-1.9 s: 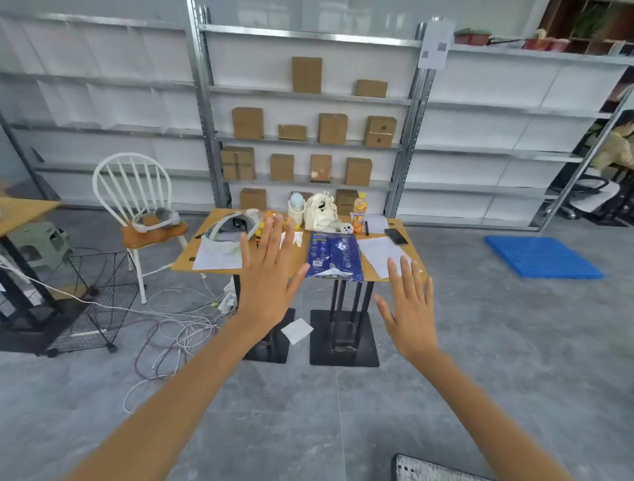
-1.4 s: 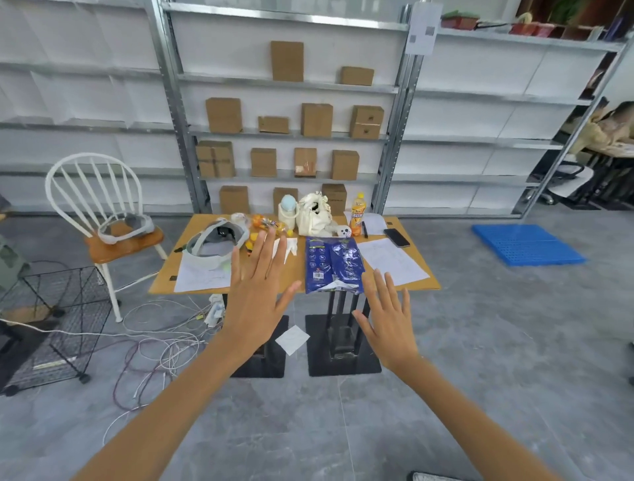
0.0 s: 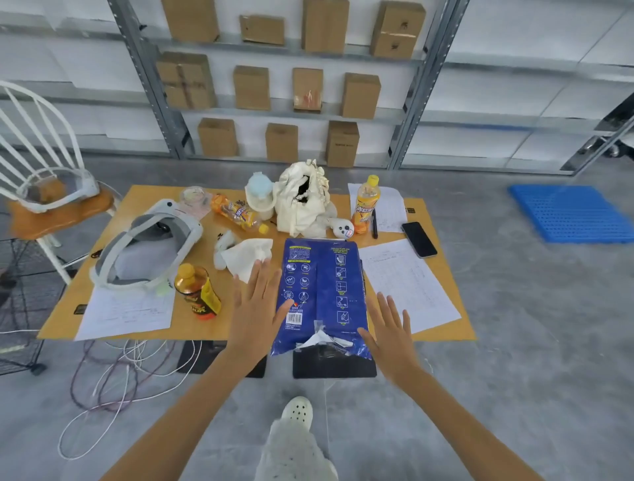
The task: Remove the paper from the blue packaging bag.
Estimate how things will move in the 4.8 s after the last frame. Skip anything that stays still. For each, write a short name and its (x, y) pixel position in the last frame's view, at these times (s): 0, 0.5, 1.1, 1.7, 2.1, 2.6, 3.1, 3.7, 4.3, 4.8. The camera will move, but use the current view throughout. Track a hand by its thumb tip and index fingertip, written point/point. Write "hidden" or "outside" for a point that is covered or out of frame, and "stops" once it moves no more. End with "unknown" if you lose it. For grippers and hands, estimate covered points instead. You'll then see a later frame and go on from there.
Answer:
blue paper packaging bag: (322, 296) (320, 289) (320, 290) (320, 288) (320, 289) (321, 286) (323, 279) (323, 271) (322, 276) (323, 269)
left hand: (290, 303)/(276, 272) (300, 315)/(303, 317) (317, 320)/(316, 323) (309, 344)/(310, 351) (304, 358)/(304, 361) (300, 374)/(293, 334) (298, 363)/(293, 332) (272, 318)/(265, 287) (279, 359)/(288, 330) (284, 342)/(292, 330)
right hand: (358, 323)/(368, 298) (360, 328)/(356, 302) (356, 337)/(352, 317) (354, 340)/(351, 318) (351, 361)/(352, 329) (351, 341)/(349, 324) (382, 326)/(386, 325) (358, 317)/(350, 318) (363, 366)/(344, 330) (353, 327)/(344, 318)

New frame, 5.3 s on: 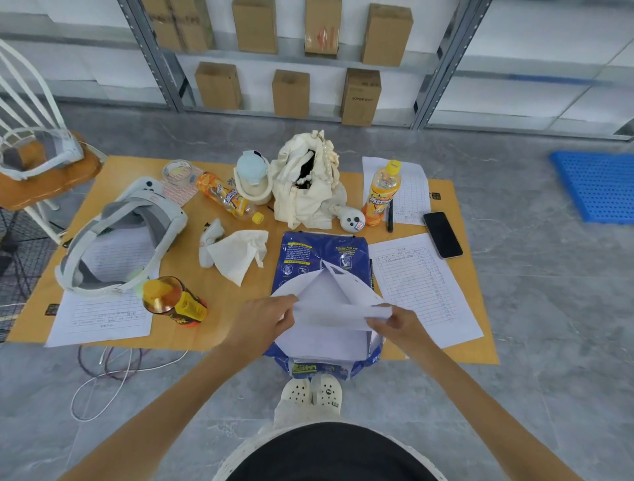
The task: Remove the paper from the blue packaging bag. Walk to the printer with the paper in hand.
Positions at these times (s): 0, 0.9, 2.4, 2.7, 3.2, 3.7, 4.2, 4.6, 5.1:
stack of white paper: (332, 319) (343, 216) (232, 192) (200, 227) outside hidden hidden hidden hidden
left hand: (287, 307)/(291, 309) (279, 117)/(265, 135) (224, 204)/(222, 188) (182, 231)/(180, 223) (25, 472)/(8, 449) unknown
right hand: (368, 320)/(365, 312) (378, 240)/(368, 232) (319, 190)/(313, 185) (286, 194)/(278, 189) (160, 286)/(149, 298) unknown

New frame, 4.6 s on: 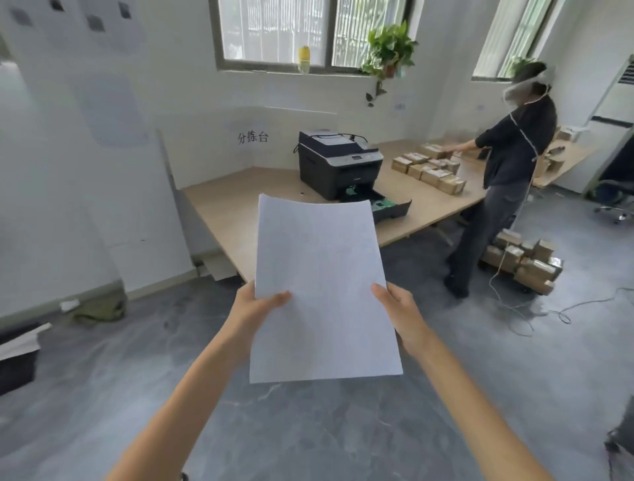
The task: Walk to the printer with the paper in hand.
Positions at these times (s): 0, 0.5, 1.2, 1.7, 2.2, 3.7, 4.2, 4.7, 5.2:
stack of white paper: (322, 291) (341, 243) (304, 203) (280, 180) (273, 162) (271, 202) (264, 195) (250, 183) (261, 175)
left hand: (292, 296)/(290, 283) (320, 250)/(316, 242) (286, 200)/(286, 201) (261, 176)/(261, 178) (263, 157)/(260, 161) (261, 207)/(258, 201) (254, 199)/(255, 203) (247, 192)/(240, 192) (236, 173)/(233, 180)
right hand: (369, 285)/(360, 295) (375, 232)/(360, 238) (329, 200)/(319, 197) (304, 177)/(296, 178) (287, 150)/(281, 151) (279, 204)/(277, 201) (281, 194)/(282, 200) (280, 172)/(274, 180) (283, 168)/(279, 175)

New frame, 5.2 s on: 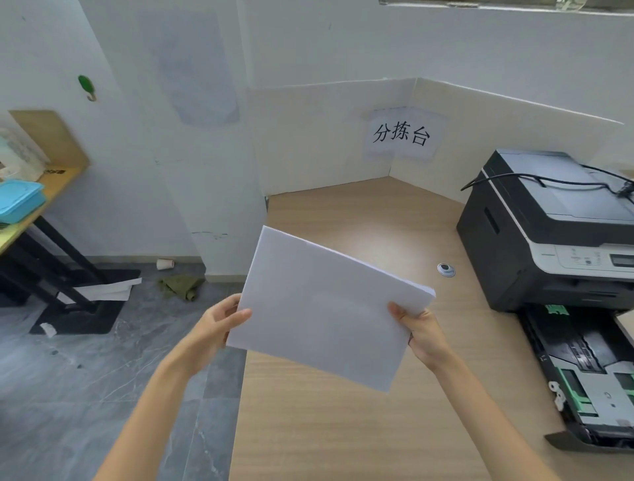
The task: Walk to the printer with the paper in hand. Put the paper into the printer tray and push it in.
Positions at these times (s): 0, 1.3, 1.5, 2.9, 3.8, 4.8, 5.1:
stack of white paper: (327, 307) (338, 335) (336, 328) (370, 323) outside outside outside
left hand: (256, 308)/(264, 297) (289, 349)/(289, 353) (289, 333)/(291, 332) (308, 302)/(324, 301) outside outside outside
right hand: (391, 310)/(381, 302) (379, 337)/(377, 330) (382, 320)/(380, 313) (436, 313)/(427, 308) outside outside outside

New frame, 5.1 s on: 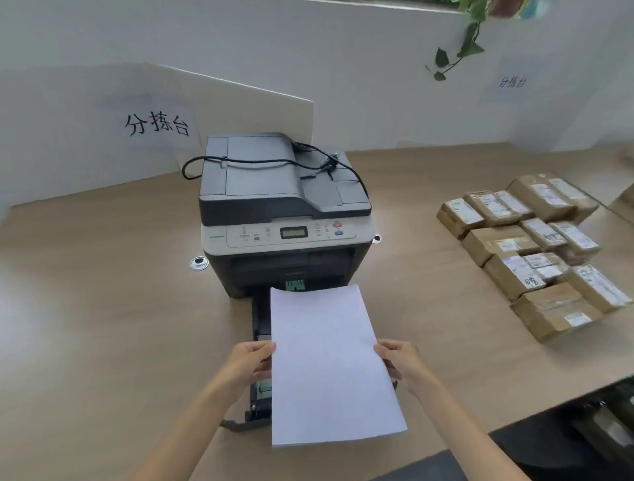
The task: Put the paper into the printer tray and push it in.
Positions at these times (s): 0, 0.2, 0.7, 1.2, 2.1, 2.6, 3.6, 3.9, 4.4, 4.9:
stack of white paper: (330, 363) (323, 365) (307, 360) (303, 356) (304, 358) (306, 353) (301, 339) stops
black printer paper tray: (262, 365) (262, 365) (262, 365) (262, 365) (262, 365) (262, 365) (304, 344) stops
left hand: (276, 345)/(285, 349) (281, 345)/(290, 351) (267, 340)/(268, 341) (259, 333)/(259, 334) (260, 332)/(267, 332) (259, 342)/(259, 315) (247, 405)/(251, 363) (244, 403)/(254, 367) (248, 386)/(256, 363) (243, 396)/(257, 368)
right hand: (376, 350)/(366, 350) (372, 338)/(364, 339) (353, 336)/(350, 335) (341, 327)/(342, 328) (335, 318)/(337, 319) (341, 324)/(331, 320) (363, 375)/(358, 352) (364, 376)/(359, 356) stops

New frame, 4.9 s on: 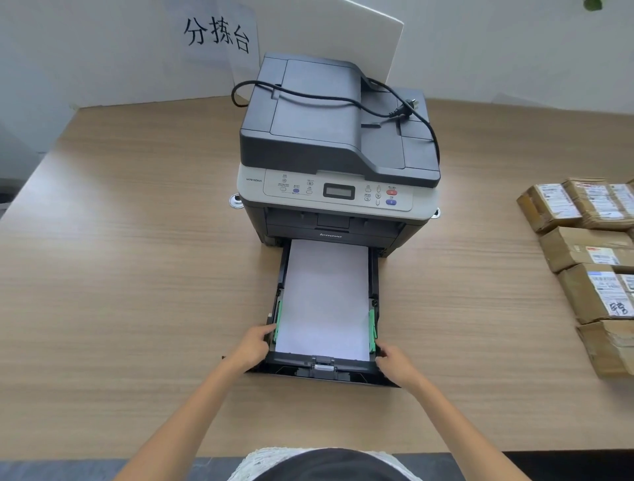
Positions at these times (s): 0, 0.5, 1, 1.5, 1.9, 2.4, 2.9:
black printer paper tray: (325, 315) (324, 315) (325, 311) (327, 274) (328, 259) (328, 254) (325, 248)
left hand: (254, 346)/(273, 322) (232, 358)/(232, 365) (233, 354)/(241, 361) (251, 282)/(256, 288) (262, 268)/(243, 253) (271, 251)/(260, 223) (274, 237)/(261, 232)
right hand: (382, 359)/(375, 339) (397, 372)/(401, 404) (403, 371)/(404, 385) (401, 300)/(399, 305) (391, 264)/(394, 272) (375, 262)/(396, 238) (374, 251)/(391, 242)

